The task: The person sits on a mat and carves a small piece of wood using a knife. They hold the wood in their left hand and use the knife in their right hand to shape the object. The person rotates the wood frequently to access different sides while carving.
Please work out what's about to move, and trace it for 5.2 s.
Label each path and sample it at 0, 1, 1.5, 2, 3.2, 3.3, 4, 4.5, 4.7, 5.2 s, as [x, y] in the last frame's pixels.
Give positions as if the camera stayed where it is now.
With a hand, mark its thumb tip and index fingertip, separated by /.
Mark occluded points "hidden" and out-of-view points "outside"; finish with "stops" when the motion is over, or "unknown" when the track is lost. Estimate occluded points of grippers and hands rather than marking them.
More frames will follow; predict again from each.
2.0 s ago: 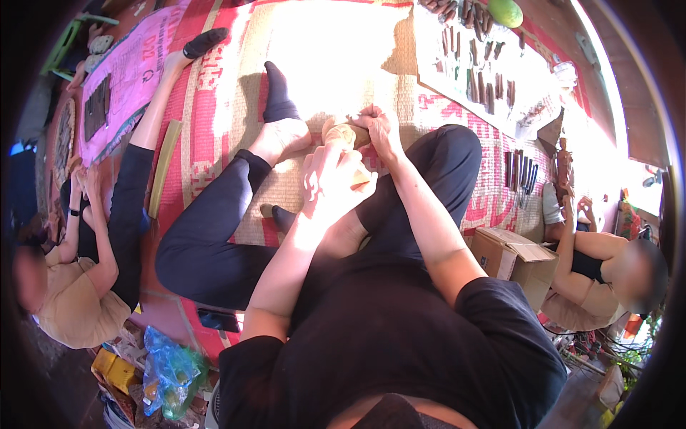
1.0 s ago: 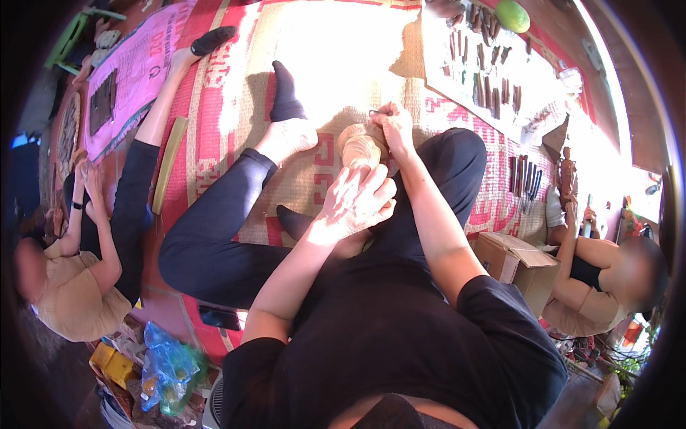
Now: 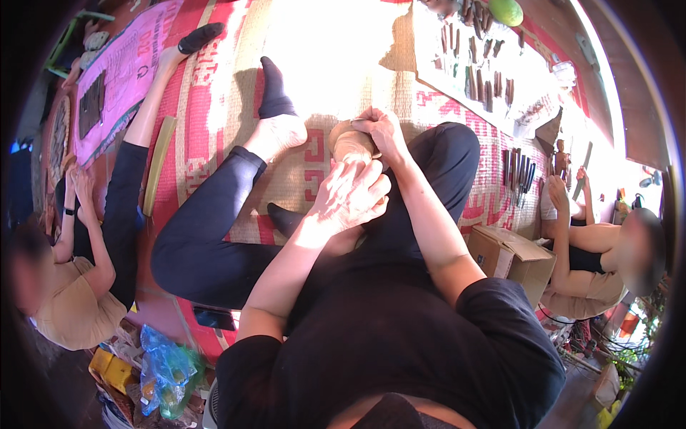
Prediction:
light wooden figurine: [354, 152] [350, 149] [345, 146] [344, 146] [346, 146] [344, 145] [346, 147] [344, 145] [341, 143] [338, 137]
small carving knife: [359, 119] [356, 105] [354, 104] [355, 106] [351, 104] [355, 110] [349, 105] [349, 105] [355, 117] [353, 110]
left hand: [382, 195]/[379, 182] [376, 192]/[371, 179] [368, 187]/[362, 175] [365, 187]/[358, 172] [370, 188]/[362, 177] [367, 187]/[359, 174] [371, 188]/[363, 176] [368, 186]/[360, 174] [364, 183]/[357, 168] [356, 168]/[344, 150]
right hand: [354, 122]/[356, 120] [356, 108]/[360, 107] [351, 107]/[355, 104] [349, 108]/[353, 109] [350, 104]/[354, 103] [347, 112]/[351, 111] [347, 108]/[352, 106] [349, 105]/[354, 105] [354, 113]/[356, 113] [351, 101]/[355, 101]

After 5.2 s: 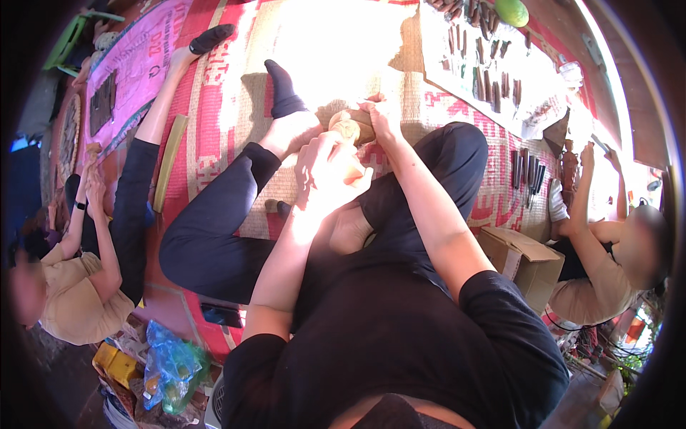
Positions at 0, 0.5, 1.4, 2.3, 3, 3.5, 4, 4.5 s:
small carving knife: [360, 112] [366, 117] [363, 114] [363, 120] [368, 120] [373, 120] [370, 122] [361, 127]
left hand: [363, 168]/[351, 150] [368, 177]/[358, 157] [357, 162]/[345, 148] [361, 161]/[348, 150] [370, 164]/[358, 151] [363, 162]/[351, 148] [356, 158]/[344, 145] [351, 153]/[341, 143]
right hand: [358, 103]/[362, 103] [362, 111]/[365, 114] [366, 102]/[369, 103] [365, 119]/[372, 122] [372, 115]/[378, 120] [370, 118]/[377, 121] [368, 113]/[375, 116] [362, 112]/[369, 117]

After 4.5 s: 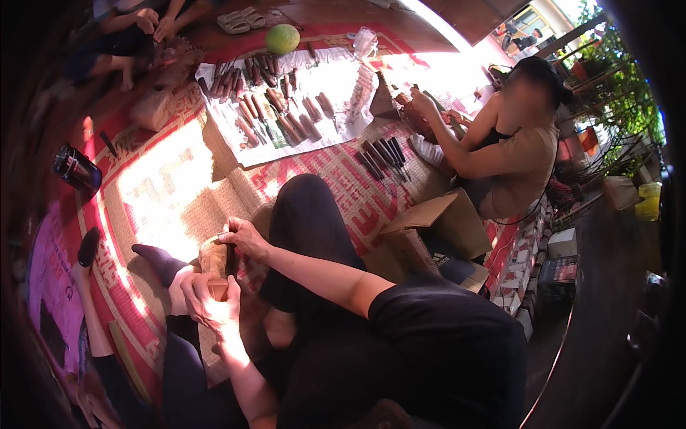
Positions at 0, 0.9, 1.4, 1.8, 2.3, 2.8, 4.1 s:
small carving knife: [227, 245] [229, 242] [229, 241] [235, 224] [231, 227] stops
left hand: [226, 277]/[213, 277] [229, 277]/[215, 276] [228, 276]/[214, 277] [238, 276]/[221, 274] [245, 275]/[228, 274] [241, 275]/[223, 276] [254, 277]/[239, 275]
right hand: [220, 234]/[227, 233] [221, 234]/[228, 232] [223, 231]/[230, 230] [227, 220]/[234, 222] [227, 223]/[234, 223] stops

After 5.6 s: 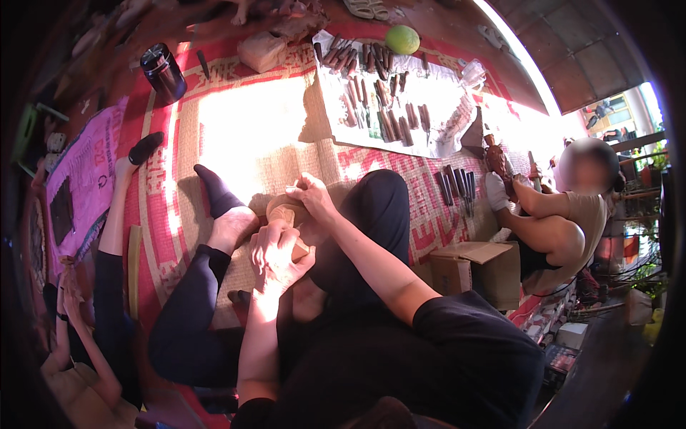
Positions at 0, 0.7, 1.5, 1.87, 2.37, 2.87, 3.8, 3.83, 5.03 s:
small carving knife: [293, 190] [295, 187] [294, 186] [283, 194] [293, 187] [292, 188] [280, 198] stops
left hand: [309, 248]/[297, 237] [314, 249]/[303, 237] [311, 247]/[299, 235] [310, 244]/[297, 233] [314, 250]/[304, 237] [312, 251]/[301, 239] [315, 254]/[307, 240] [316, 253]/[307, 240] [318, 255]/[312, 249]
right hand: [286, 191]/[292, 193] [289, 188]/[296, 188] [285, 189]/[293, 188] [282, 192]/[291, 190] [286, 187]/[294, 187] [286, 188]/[295, 187] [277, 200]/[284, 195] stops

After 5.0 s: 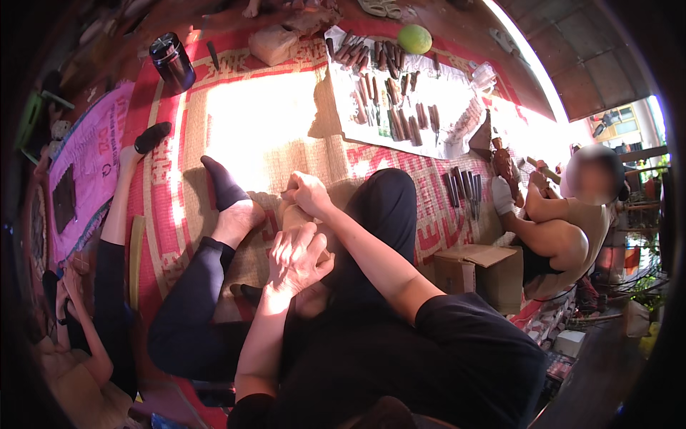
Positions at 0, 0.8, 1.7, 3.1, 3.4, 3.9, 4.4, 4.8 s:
light wooden figurine: [297, 222] [302, 219] [298, 220] [295, 219] [294, 215] [291, 211] stops
small carving knife: [287, 192] [291, 186] [302, 181] [302, 181] [305, 183] [303, 187] [305, 185] [303, 197]
left hand: [325, 252]/[319, 246] [328, 257]/[325, 245] [326, 255]/[320, 242] [321, 249]/[313, 236] [321, 246]/[312, 234] [315, 240]/[302, 228] [312, 236]/[298, 225] [306, 232]/[292, 223]
right hand: [284, 196]/[292, 189] [287, 189]/[296, 184] [298, 183]/[305, 182] stops

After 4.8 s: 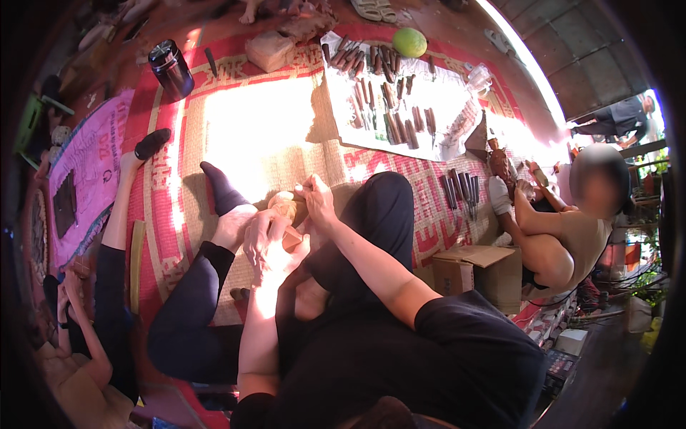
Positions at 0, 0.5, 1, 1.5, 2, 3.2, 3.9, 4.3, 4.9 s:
small carving knife: [300, 202] [306, 195] [309, 191] [308, 193] [309, 190] [299, 210] [297, 211] [297, 199] [299, 201]

